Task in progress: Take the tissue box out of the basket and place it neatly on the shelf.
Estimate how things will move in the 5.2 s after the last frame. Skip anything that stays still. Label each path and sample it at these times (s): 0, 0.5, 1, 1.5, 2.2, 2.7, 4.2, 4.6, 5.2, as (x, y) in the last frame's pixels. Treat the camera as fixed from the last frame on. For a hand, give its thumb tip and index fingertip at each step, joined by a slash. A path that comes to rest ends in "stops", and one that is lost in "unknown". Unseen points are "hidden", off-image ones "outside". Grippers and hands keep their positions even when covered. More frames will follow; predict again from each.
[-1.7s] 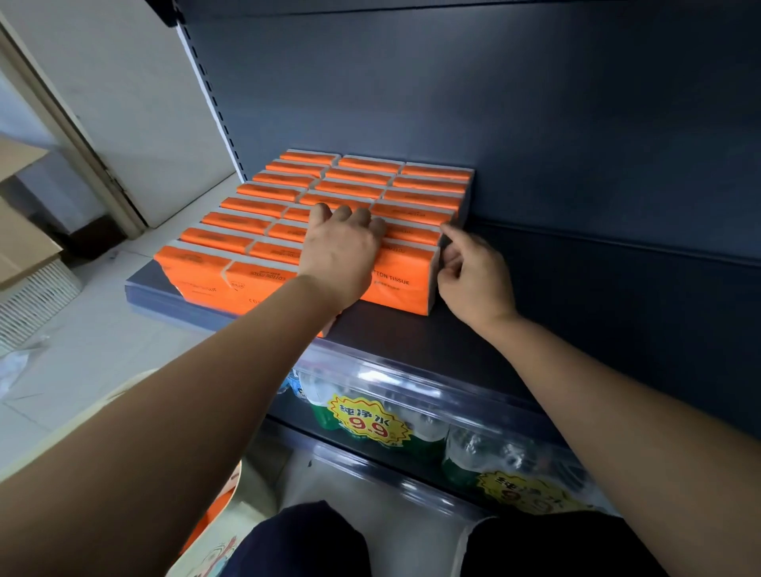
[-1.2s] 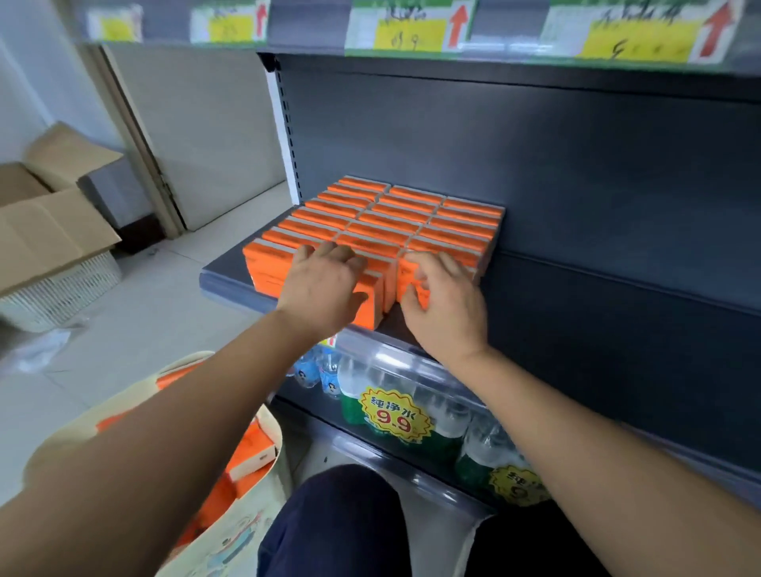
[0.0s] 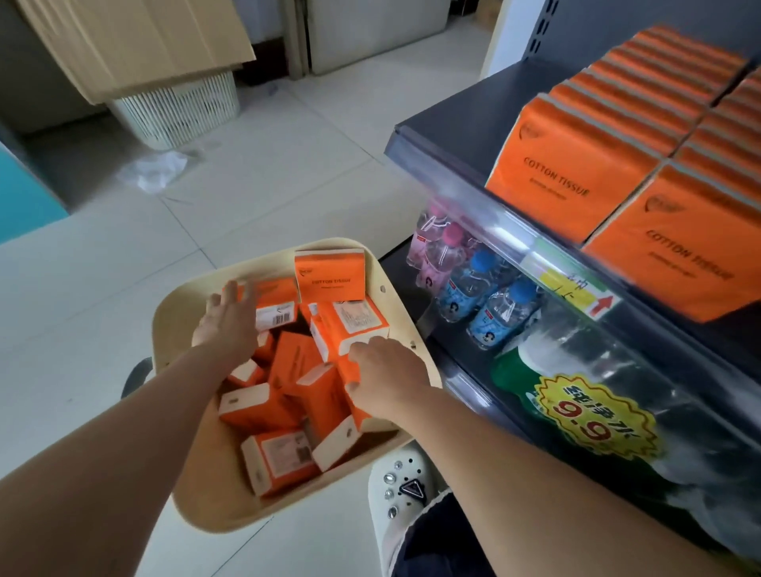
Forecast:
orange tissue pack: (354, 363) (323, 331) (358, 335) (363, 333) (598, 359) outside outside outside outside
orange tissue pack: (331, 276) (331, 276) (331, 276) (336, 288) (470, 383) (742, 381) outside outside outside
left hand: (248, 329)/(245, 283) (296, 370)/(284, 346) (298, 306)/(307, 244) (316, 297)/(304, 285) (469, 356)/(463, 320) (731, 355)/(730, 301) outside (495, 379)/(513, 339) (377, 438)/(416, 425)
right hand: (345, 375)/(350, 351) (341, 316)/(360, 331) (368, 323)/(388, 304) (378, 311)/(399, 307) (672, 388)/(709, 335) outside outside outside (521, 498)/(499, 471)

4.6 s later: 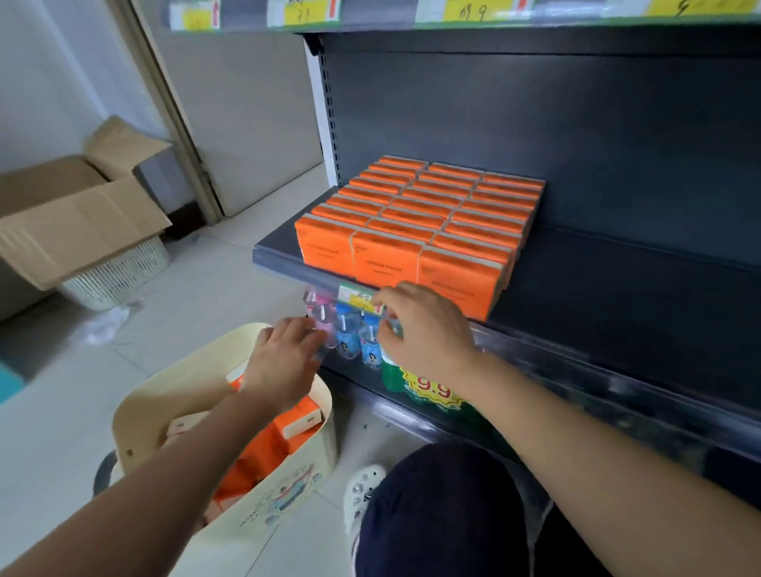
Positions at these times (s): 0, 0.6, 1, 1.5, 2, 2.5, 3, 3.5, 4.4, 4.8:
cream plastic basket: (224, 440) (221, 442) (275, 485) (327, 523) (395, 457) stops
orange tissue pack: (297, 416) (297, 416) (297, 416) (404, 444) (428, 460) (413, 449) (434, 456) (411, 378) (624, 248) (622, 246)
orange tissue pack: hidden hidden hidden hidden hidden (370, 483) (380, 480) (385, 445) (577, 306) (626, 284)
left hand: (315, 361)/(322, 337) (292, 448)/(324, 434) (354, 522)/(380, 528) (395, 487)/(398, 462) (415, 456)/(415, 434) (384, 422)/(388, 429) (409, 479)/(400, 467) (376, 453)/(387, 432) (553, 297)/(544, 267) (605, 273)/(600, 242)
right hand: (383, 316)/(373, 299) (356, 427)/(349, 422) (380, 477)/(373, 476) (434, 495)/(440, 486) (438, 467)/(431, 445) (409, 449)/(423, 430) (444, 466)/(438, 423) (412, 370)/(423, 344) (641, 254)/(676, 230) (651, 253)/(664, 224)

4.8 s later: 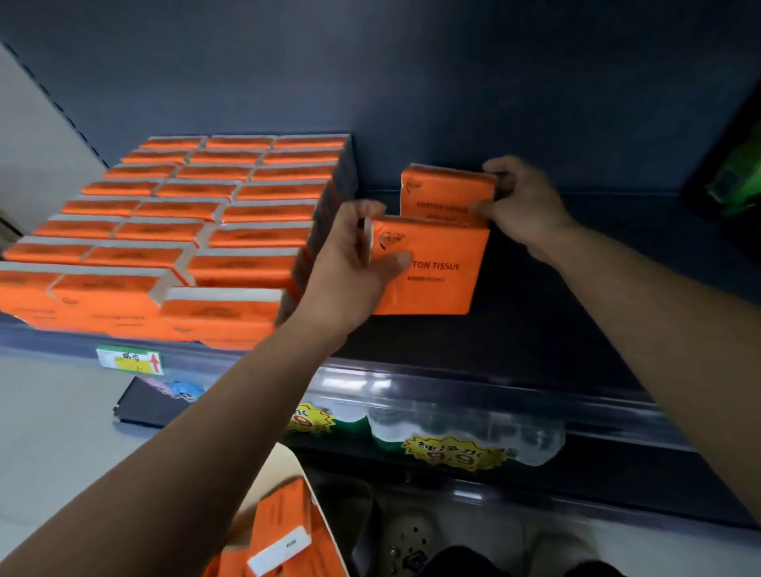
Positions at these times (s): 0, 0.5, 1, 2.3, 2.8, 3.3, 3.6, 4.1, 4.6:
orange tissue pack: (446, 200) (444, 161) (441, 146) (443, 140) stops
orange tissue pack: (426, 267) (438, 216) (435, 191) (443, 174) stops
orange tissue pack: (281, 526) (281, 526) (281, 526) (281, 526) (281, 526) (259, 531) (277, 521) (267, 501) (270, 491)
orange tissue pack: (316, 557) (316, 557) (316, 557) (316, 557) (316, 557) (316, 557) (316, 557) (316, 557) outside
left hand: (405, 254)/(387, 216) (418, 208)/(398, 176) (410, 188)/(405, 164) (399, 292)/(401, 285) (247, 476)/(258, 456) outside/(228, 576) (260, 529)/(260, 534) (256, 564)/(268, 521) outside
right hand: (471, 205)/(479, 164) (466, 170)/(475, 142) (488, 163)/(483, 134) (417, 233)/(409, 189) (182, 463)/(160, 441) (234, 560)/(239, 551) (277, 543)/(279, 535) (244, 517)/(262, 496) (251, 486)/(261, 462)

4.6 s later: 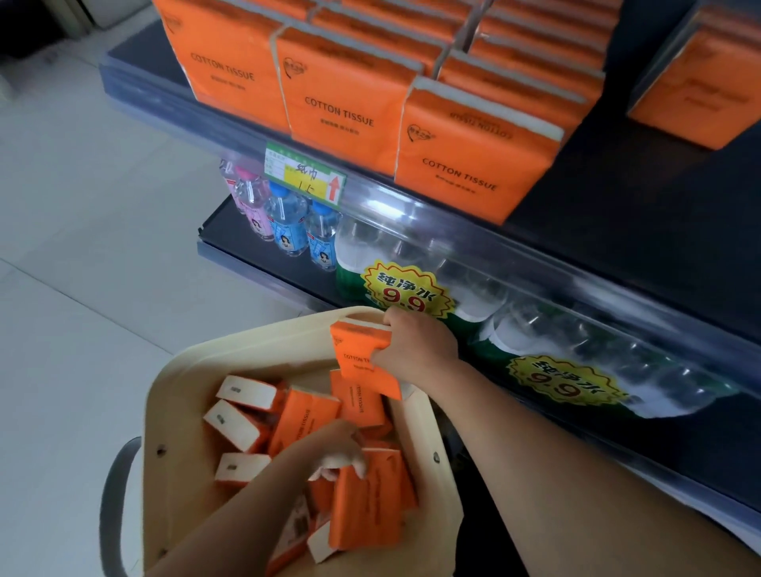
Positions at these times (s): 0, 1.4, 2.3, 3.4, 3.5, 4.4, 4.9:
orange tissue pack: (366, 357) (750, 113) (743, 70) (760, 71) stops
orange tissue pack: (366, 497) outside (711, 131) (729, 116) stops
orange tissue pack: (405, 485) (405, 485) (405, 485) (405, 485) (405, 485) (377, 357) (380, 363)
orange tissue pack: hidden hidden hidden (338, 478) (338, 478) (338, 478) (382, 477)
left hand: (366, 472)/(369, 445) (725, 167)/outside (691, 109)/(703, 66) (349, 420)/(349, 391) (342, 436)/(336, 403) (376, 410)/(372, 377) (367, 438)/(378, 422)
right hand: (374, 347)/(384, 329) outside outside (374, 360)/(359, 347) (374, 377)/(365, 376) (389, 368)/(405, 331) (396, 363)/(398, 330)

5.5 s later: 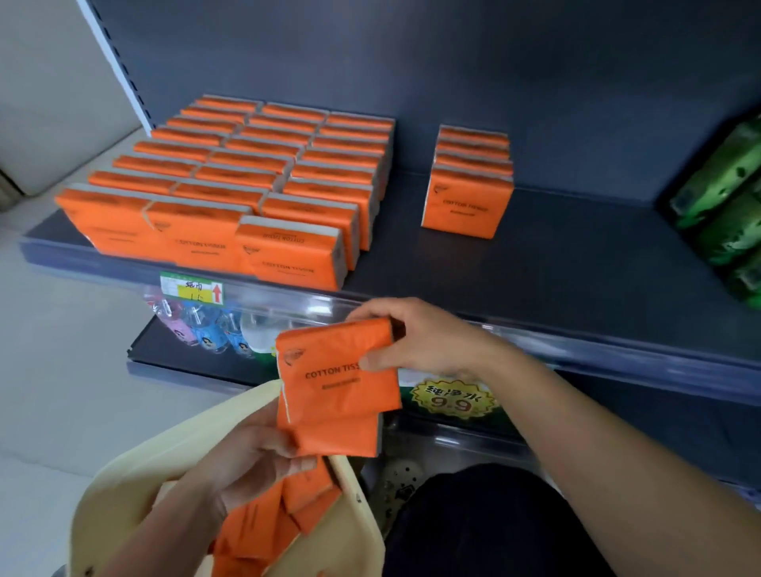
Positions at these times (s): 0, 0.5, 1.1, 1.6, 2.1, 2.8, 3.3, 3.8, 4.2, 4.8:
orange tissue pack: (291, 253) (291, 253) (291, 253) (291, 253) (291, 253) (307, 252) (312, 254) (302, 253) stops
orange tissue pack: (338, 370) (476, 179) (477, 245) (460, 235) (461, 237) (466, 231) stops
orange tissue pack: (333, 431) (446, 260) (464, 198) stops
orange tissue pack: (307, 483) (307, 483) (307, 483) (307, 483) (307, 483) (307, 483) (307, 483) (307, 483) (290, 466) (284, 510)
left hand: (294, 475)/(326, 417) (416, 260)/(412, 230) (440, 226)/(437, 201) (428, 228)/(438, 202) (414, 225)/(423, 211) (284, 258)/(292, 220) (286, 261)/(297, 222) (205, 449)/(211, 437) (209, 527)/(220, 495) (252, 523)/(242, 486)
right hand: (356, 363)/(340, 322) (508, 185)/(521, 148) (504, 243)/(505, 204) (488, 232)/(514, 197) (478, 239)/(523, 182) (357, 266)/(363, 238) (328, 309)/(331, 283) (233, 438)/(232, 414) (257, 507)/(254, 481) (271, 499)/(274, 491)

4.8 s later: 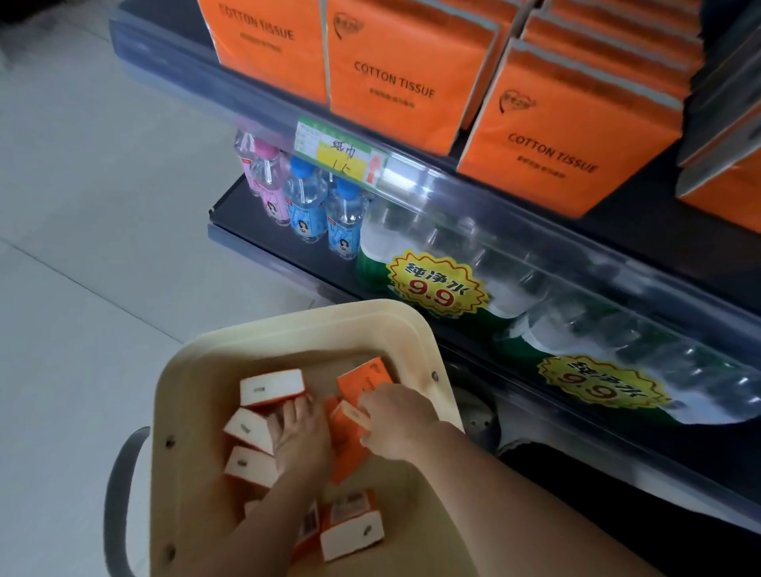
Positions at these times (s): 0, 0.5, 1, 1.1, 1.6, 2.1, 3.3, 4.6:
orange tissue pack: (353, 426) (384, 435) (386, 489) (386, 501) (411, 454) (715, 221) outside outside
orange tissue pack: (351, 526) (351, 526) (356, 462) (356, 449) (361, 384) (586, 319) outside outside
left hand: (323, 431)/(315, 391) (345, 387)/(360, 355) unknown
right hand: (364, 428)/(368, 420) (395, 417)/(392, 401) unknown

